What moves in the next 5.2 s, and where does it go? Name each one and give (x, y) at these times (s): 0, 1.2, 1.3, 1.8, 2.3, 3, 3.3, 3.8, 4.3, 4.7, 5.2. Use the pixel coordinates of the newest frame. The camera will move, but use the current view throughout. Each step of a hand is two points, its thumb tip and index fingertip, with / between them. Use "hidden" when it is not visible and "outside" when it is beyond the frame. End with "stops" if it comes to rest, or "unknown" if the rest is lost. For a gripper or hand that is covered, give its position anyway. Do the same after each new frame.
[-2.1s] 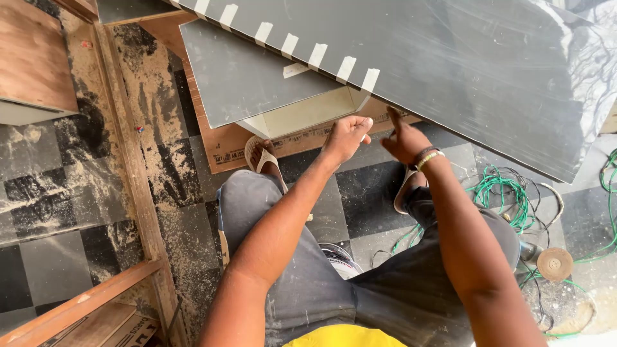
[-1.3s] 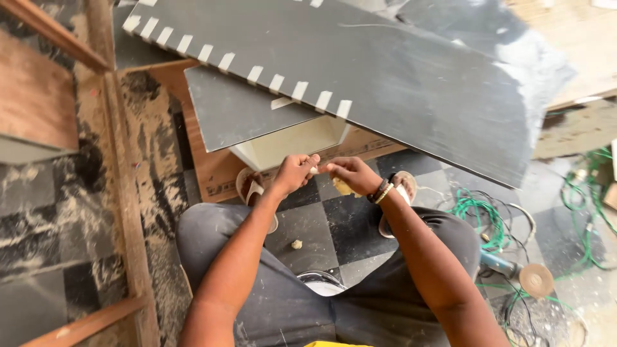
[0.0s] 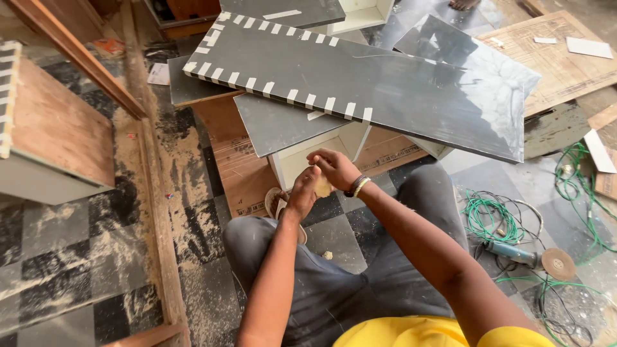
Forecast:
long grey laminated panel: (362, 85) (386, 86) (386, 84) (380, 95) (372, 94) (365, 111) (365, 111) (358, 123) (369, 119) stops
crumpled wad of masking tape: (322, 187) (316, 133) (317, 125) (310, 135) (235, 143) (224, 174) (225, 213) (225, 235) (251, 214) (319, 174) (337, 167)
masking tape strip: (367, 115) (367, 115) (367, 115) (367, 115) (367, 115) (367, 115) (367, 115) (367, 115) (367, 115) (367, 115) (413, 128)
left hand: (314, 170)/(325, 173) (307, 108)/(314, 119) (313, 102)/(317, 114) (306, 113)/(309, 127) (226, 115)/(228, 133) (219, 157)/(221, 162) (222, 197)/(223, 201) (223, 215)/(231, 218) (237, 198)/(243, 196) (331, 165)/(327, 164) (351, 165)/(342, 155)
right hand: (315, 159)/(310, 159) (428, 126)/(410, 132) (427, 126)/(411, 131) (436, 131)/(423, 137) (450, 129)/(438, 137) (469, 128)/(456, 135) (468, 119)/(456, 132) (443, 129)/(438, 136) (442, 135)/(448, 145) (424, 142)/(431, 129) (412, 143)/(418, 132)

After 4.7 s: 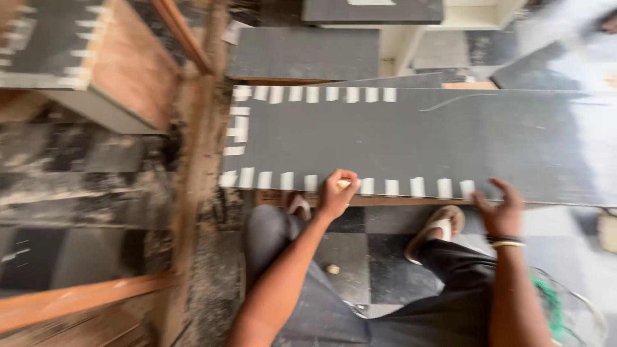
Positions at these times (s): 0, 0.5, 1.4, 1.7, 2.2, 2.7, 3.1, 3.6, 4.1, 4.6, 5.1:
crumpled wad of masking tape: (343, 184) (363, 186) (391, 193) (389, 193) (389, 195) (382, 195) (378, 190) (382, 208) stops
masking tape strip: (468, 190) (465, 186) (474, 195) (470, 191) (465, 191) (458, 208) (420, 207) (394, 231) hidden hidden hidden
masking tape strip: (444, 188) (444, 188) (444, 188) (444, 188) (444, 188) (444, 188) (444, 188) (444, 188) (444, 188) (456, 195) (453, 192)
left hand: (359, 181)/(355, 177) (379, 189)/(374, 175) (396, 201)/(398, 187) (393, 202)/(395, 189) (394, 200)/(395, 188) (390, 200)/(390, 187) (388, 191)/(390, 186) (398, 213)/(395, 206) (391, 223)/(402, 210) (398, 206)/(382, 223) (392, 210)/(390, 219)
right hand: (476, 193)/(491, 182) (460, 190)/(473, 180) (467, 192)/(470, 190) (466, 191)/(472, 187) (473, 184)/(475, 185) (449, 223)/(452, 215) (409, 214)/(415, 213) (392, 221)/(391, 219) (436, 189)/(438, 180) (462, 195)/(459, 188) (457, 195)/(455, 191)

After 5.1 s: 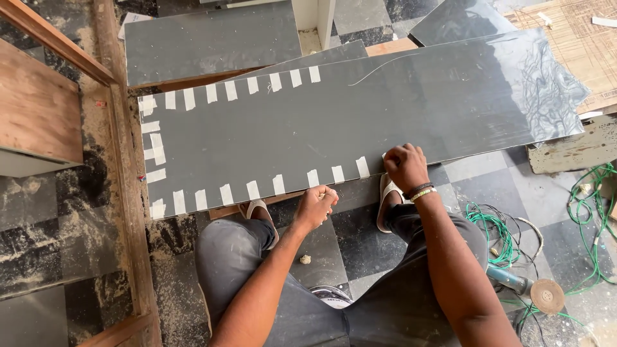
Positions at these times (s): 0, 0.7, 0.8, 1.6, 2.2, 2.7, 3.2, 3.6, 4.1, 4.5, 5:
crumpled wad of masking tape: (323, 196) (323, 195) (322, 194) (324, 206) (326, 210) (327, 212) (324, 210) stops
masking tape strip: (386, 158) (387, 159) (388, 159) (373, 180) (338, 228) (342, 221) (340, 220) (339, 222) (339, 225) (340, 221) (341, 217)
masking tape strip: (362, 167) (362, 167) (362, 167) (362, 167) (362, 167) (371, 171) (367, 170) (364, 169) (368, 173) (368, 173) (372, 186)
left hand: (334, 191)/(335, 200) (335, 191)/(335, 197) (334, 191)/(335, 196) (337, 205)/(336, 200) (346, 205)/(339, 213) (338, 197)/(334, 203) (338, 200)/(332, 201) (338, 200)/(332, 201) (337, 202)/(331, 204) (335, 197)/(331, 198) (333, 189)/(330, 196)
right hand: (391, 159)/(389, 156) (388, 151)/(391, 151) (387, 151)/(391, 150) (361, 200)/(359, 190) (367, 181)/(362, 176) (362, 184)/(364, 157) (359, 182)/(363, 157) (359, 181)/(363, 167) (357, 181)/(361, 158) (363, 162)/(364, 161) (367, 178)/(368, 180)

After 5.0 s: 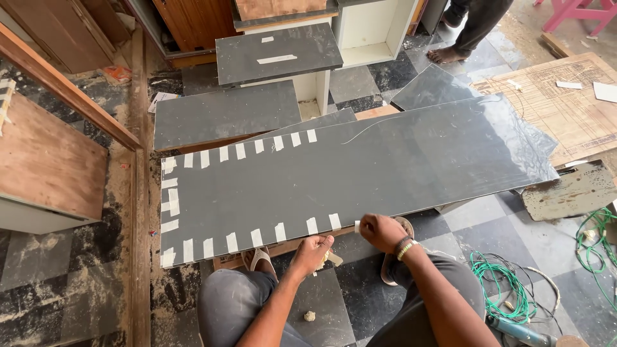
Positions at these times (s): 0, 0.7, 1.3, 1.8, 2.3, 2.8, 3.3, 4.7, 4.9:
crumpled wad of masking tape: (325, 254) (322, 257) (323, 274) (326, 266) (323, 260) (327, 256) (319, 251) (321, 270) (331, 270)
masking tape strip: (335, 259) (335, 265) (341, 277) hidden hidden hidden hidden hidden hidden
masking tape strip: (358, 227) (352, 228) (345, 230) (337, 247) hidden hidden hidden hidden hidden
left hand: (332, 237)/(330, 245) (331, 254)/(333, 243) (335, 265)/(337, 236) (333, 249)/(337, 261) (337, 256)/(329, 258) (336, 258)/(330, 255) (334, 255)/(331, 251) (334, 269)/(328, 273) (349, 272)/(330, 277)
right hand: (363, 226)/(364, 227) (345, 252)/(352, 221) (345, 258)/(345, 233) (344, 266)/(337, 269) (346, 237)/(348, 214) (345, 234)/(350, 219) (338, 213)/(344, 212) (340, 224)/(339, 218) (331, 237)/(331, 218)

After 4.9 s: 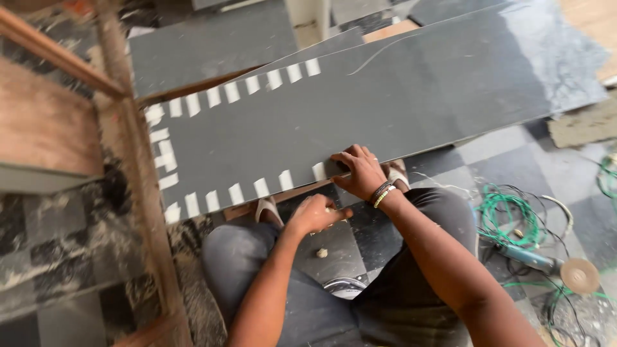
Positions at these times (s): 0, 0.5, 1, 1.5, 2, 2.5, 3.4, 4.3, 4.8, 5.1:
crumpled wad of masking tape: (333, 212) (323, 201) (327, 201) (323, 209) (319, 215) (320, 200) (319, 216) (312, 206) (296, 204) (311, 208)
masking tape strip: (320, 172) (331, 171) (331, 172) (339, 187) (322, 212) hidden hidden hidden hidden hidden
masking tape strip: (286, 180) (286, 180) (286, 180) (286, 180) (286, 180) (286, 180) (291, 184) (304, 203) hidden hidden
left hand: (351, 214)/(332, 219) (345, 209)/(330, 195) (336, 214)/(326, 185) (340, 210)/(324, 201) (327, 232)/(309, 182) (333, 201)/(320, 192) (334, 219)/(317, 212) (316, 204)/(317, 200) (293, 190)/(290, 195) (308, 200)/(314, 193)
right hand: (333, 179)/(333, 159) (335, 184)/(337, 166) (334, 165)/(338, 165) (351, 208)/(345, 194) (341, 221)/(341, 220) (333, 187)/(331, 183) (312, 182)/(311, 165) (329, 223)/(320, 202) (326, 230)/(313, 210) (306, 230)/(295, 186)

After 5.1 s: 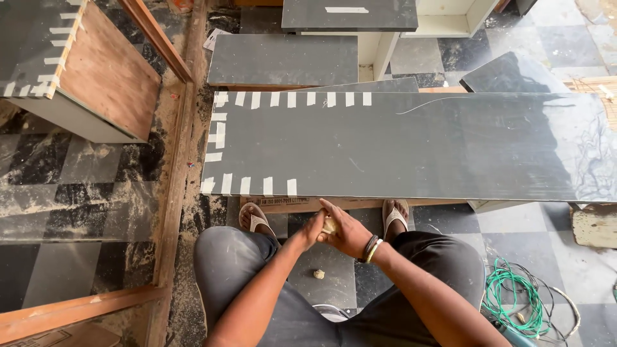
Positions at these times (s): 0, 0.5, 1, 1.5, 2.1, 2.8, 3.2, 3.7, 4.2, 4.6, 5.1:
crumpled wad of masking tape: (329, 226) (334, 211) (307, 200) (284, 217) (289, 225) (310, 221) (311, 216) (316, 237) (259, 189) (255, 189) (260, 189)
masking tape strip: (292, 187) (292, 187) (292, 187) (303, 191) (299, 194) (309, 213) (310, 217) (314, 238) (253, 183) (250, 183) (259, 182)
masking tape strip: (268, 185) (268, 185) (268, 185) (268, 185) (268, 185) (268, 185) (268, 185) (284, 188) (280, 186) (280, 191) (285, 188)
left hand: (327, 218)/(333, 214) (336, 214)/(338, 196) (302, 189)/(315, 198) (286, 196)/(286, 200) (297, 200)/(298, 214) (319, 206)/(322, 206) (317, 210)/(317, 204) (312, 240)/(308, 243) (267, 191)/(270, 177) (261, 188)/(263, 171) (269, 183)/(273, 181)
right hand: (321, 243)/(321, 199) (334, 223)/(335, 188) (330, 221)/(327, 200) (315, 203)/(318, 180) (314, 202)/(316, 187) (318, 233)/(314, 217) (311, 212)/(309, 201) (296, 199)/(299, 177) (297, 196)/(301, 177) (299, 190)/(300, 187) (301, 180)/(305, 181)

